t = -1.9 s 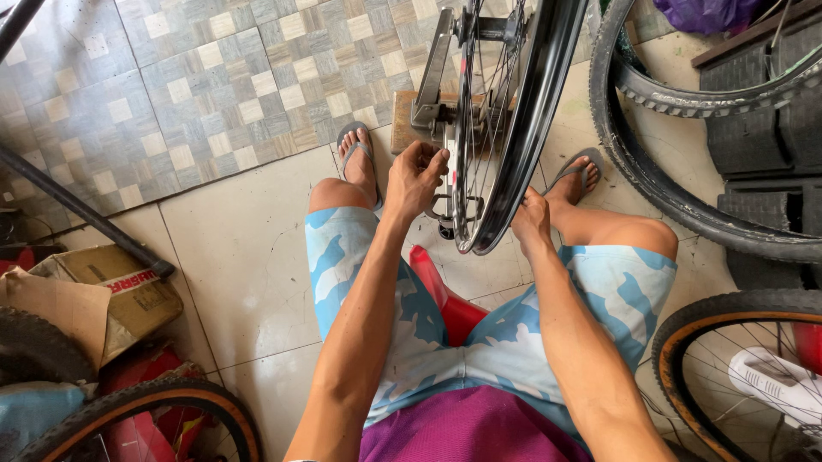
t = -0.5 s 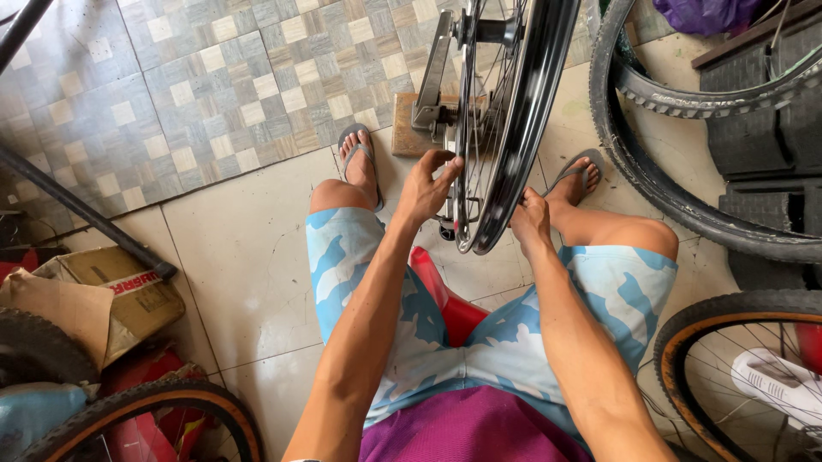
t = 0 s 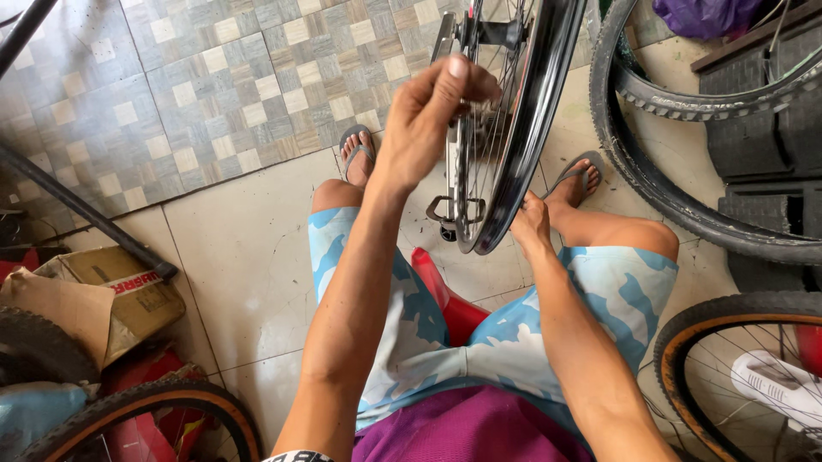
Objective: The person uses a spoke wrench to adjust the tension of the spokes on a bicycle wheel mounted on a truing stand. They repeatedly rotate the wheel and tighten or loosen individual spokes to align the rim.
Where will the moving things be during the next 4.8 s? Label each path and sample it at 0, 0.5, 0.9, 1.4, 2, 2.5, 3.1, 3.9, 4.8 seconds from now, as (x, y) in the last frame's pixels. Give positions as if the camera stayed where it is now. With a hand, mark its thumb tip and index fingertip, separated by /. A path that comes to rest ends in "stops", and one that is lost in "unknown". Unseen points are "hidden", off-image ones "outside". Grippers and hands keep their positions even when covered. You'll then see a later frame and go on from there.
black spoked bicycle wheel: (514, 109) (511, 110) (510, 110) (512, 110) (510, 112) (507, 114) (472, 114) (433, 89) (423, 88)
small loop-handled spoke wrench: hidden hidden (519, 204) (520, 204) (518, 205) (517, 206) (490, 200) (474, 201) (464, 210)
left hand: (455, 67)/(487, 91) (446, 128)/(450, 140) (447, 135)/(446, 147) (465, 134)/(475, 94) (461, 151)/(482, 128) (458, 147)/(467, 140) (446, 158)/(454, 158) (473, 184)/(465, 186) (457, 200)/(431, 205)
right hand: (501, 199)/(502, 197) (503, 202)/(502, 203) (502, 201)/(503, 202) (501, 200)/(501, 201) (495, 202)/(498, 202) (500, 207)/(497, 205) (487, 202)/(491, 204) (464, 210)/(468, 211) (451, 223)/(471, 189)

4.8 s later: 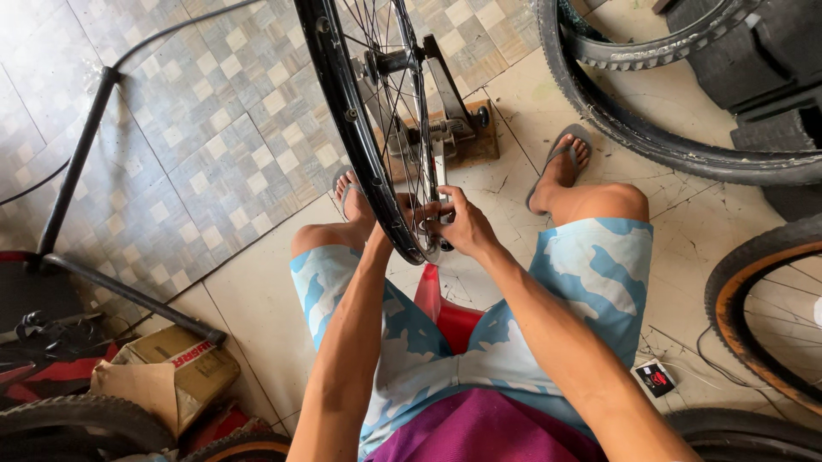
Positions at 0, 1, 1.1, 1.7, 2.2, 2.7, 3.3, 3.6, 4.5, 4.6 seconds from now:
black spoked bicycle wheel: (372, 113) (378, 116) (379, 118) (389, 122) (434, 120) (467, 116) (403, 131) (381, 125) (381, 119) (379, 118)
small loop-handled spoke wrench: (441, 212) (444, 203) (450, 194) (459, 190) (461, 197) (455, 203) (443, 210) stops
left hand: (435, 203)/(416, 214) (435, 186)/(427, 179) (435, 185)/(430, 180) (435, 184)/(429, 177) (433, 189)/(431, 189) (438, 188)/(437, 184) (436, 208)/(430, 199) (437, 198)/(434, 196) (435, 210)/(419, 216) (437, 211)/(415, 217)
right hand: (431, 228)/(443, 191) (441, 207)/(441, 205) (448, 194)/(450, 197) (456, 188)/(460, 194) (457, 197)/(460, 201) (455, 206)/(465, 212) (438, 214)/(443, 216) (436, 217)/(440, 217) (434, 222)/(442, 193) (432, 230)/(448, 189)

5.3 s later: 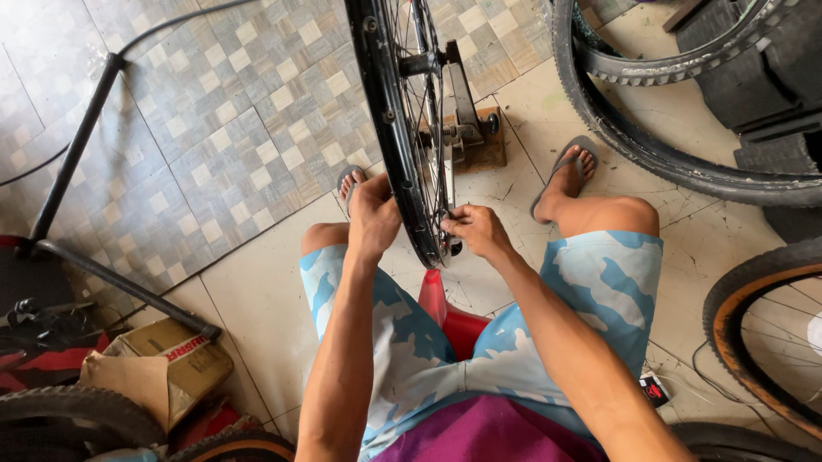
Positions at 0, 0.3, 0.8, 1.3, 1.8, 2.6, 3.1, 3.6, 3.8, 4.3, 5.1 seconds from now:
black spoked bicycle wheel: (402, 118) (413, 127) (440, 131) (407, 127) (392, 121) (391, 119) (388, 119) (395, 117) (392, 118) (393, 116) (402, 116)
small loop-handled spoke wrench: (448, 218) (469, 193) (470, 207) (455, 210) (452, 210) (449, 213) (455, 210) (452, 214) (450, 217) (447, 214) (474, 189)
left hand: (412, 182)/(414, 192) (447, 202)/(437, 215) (440, 204)/(443, 201) (446, 198)/(444, 194) (447, 197)/(445, 194) (446, 197)/(440, 198) (446, 199)/(442, 198) (450, 209)/(430, 217) (454, 207)/(432, 218) (417, 190)/(417, 203) (443, 179)/(451, 186)
right hand: (443, 223)/(445, 220) (467, 195)/(469, 198) (464, 209)/(465, 212) (450, 217)/(459, 220) (445, 221)/(455, 212) (444, 224)/(452, 211) (452, 213)/(455, 201) (448, 222)/(447, 196) (443, 231)/(457, 192) (447, 221)/(443, 208) (474, 187)/(472, 192)

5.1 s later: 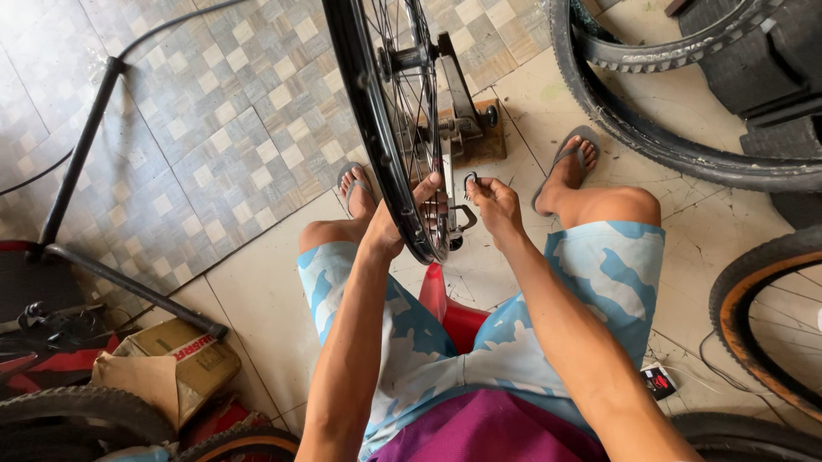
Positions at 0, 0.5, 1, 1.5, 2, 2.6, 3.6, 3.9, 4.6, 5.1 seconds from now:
small loop-handled spoke wrench: (470, 185) (459, 193) (454, 204) (471, 189) (471, 188) (449, 205) (445, 207) (451, 201) (471, 175) (450, 205)
left hand: (433, 176)/(443, 183) (441, 182)/(439, 177) (446, 179)/(438, 173) (441, 185)/(436, 179) (441, 183)/(436, 178) (435, 164)/(437, 181) (435, 164)/(438, 179) (440, 180)/(442, 186) (450, 185)/(434, 185) (442, 192)/(441, 189)
right hand: (469, 183)/(468, 188) (461, 198)/(463, 198) (452, 210)/(458, 213) (469, 192)/(475, 197) (469, 193)/(475, 196) (448, 213)/(457, 216) (444, 213)/(437, 207) (449, 201)/(446, 200) (471, 172)/(473, 177) (446, 210)/(454, 212)

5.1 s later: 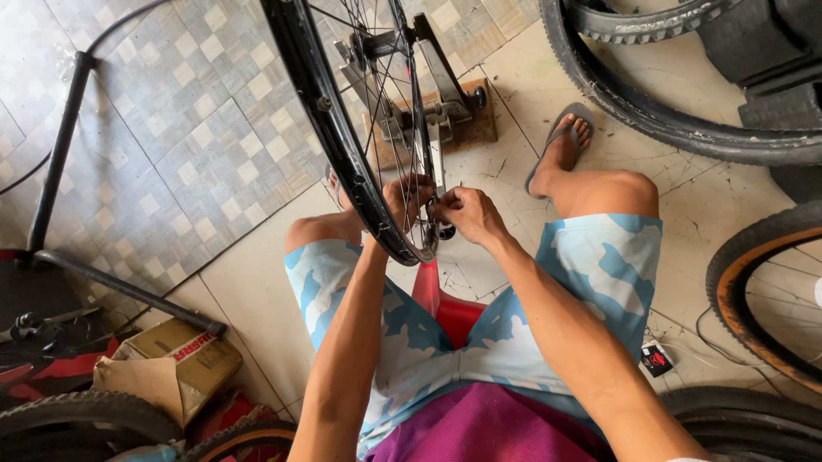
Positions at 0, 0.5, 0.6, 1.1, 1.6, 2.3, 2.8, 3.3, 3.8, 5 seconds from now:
left hand: (428, 188)/(428, 185) (428, 208)/(416, 212) (429, 206)/(414, 211) (429, 193)/(414, 206) (387, 183)/(390, 198) (429, 190)/(426, 191) (429, 190)/(427, 187) (429, 188)/(424, 189) (430, 193)/(425, 193) (432, 201)/(421, 200)
right hand: (433, 207)/(442, 209) (431, 215)/(434, 211) (428, 216)/(434, 209) (430, 221)/(434, 188) (428, 213)/(431, 208) (440, 209)/(428, 200) (436, 211)/(434, 197) (429, 217)/(430, 202) (439, 215)/(436, 197) (432, 225)/(440, 182)

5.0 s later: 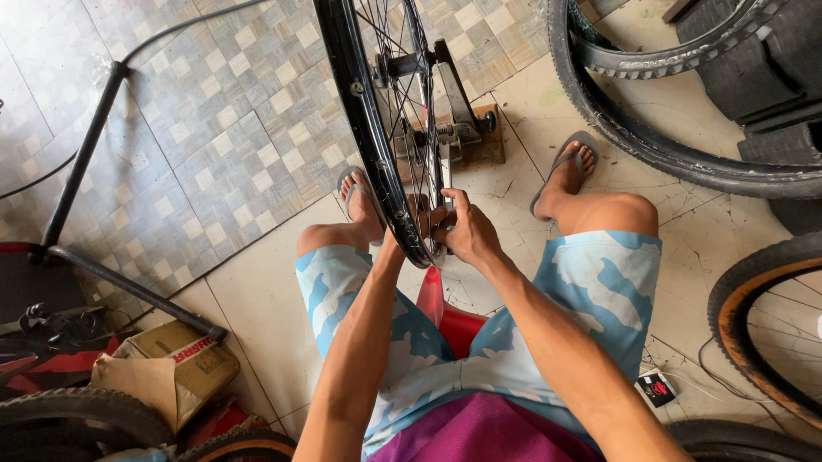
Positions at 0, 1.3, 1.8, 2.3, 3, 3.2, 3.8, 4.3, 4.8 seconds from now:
small loop-handled spoke wrench: (444, 216) (446, 215) (455, 190) (451, 197) (440, 215) (440, 214) (444, 215) (441, 212) (451, 194)
left hand: (440, 212)/(429, 210) (440, 202)/(420, 219) (401, 170)/(404, 193) (433, 204)/(432, 199) (440, 211)/(427, 217) (437, 213)/(433, 213) (436, 209)/(419, 218) (433, 188)/(423, 185) (433, 193)/(432, 176)
right hand: (439, 235)/(449, 194) (443, 224)/(437, 214) (457, 190)/(457, 192) (454, 200)/(456, 202) (439, 225)/(438, 224) (433, 232)/(440, 211) (433, 236)/(447, 195) (437, 228)/(433, 211) (450, 200)/(450, 200)

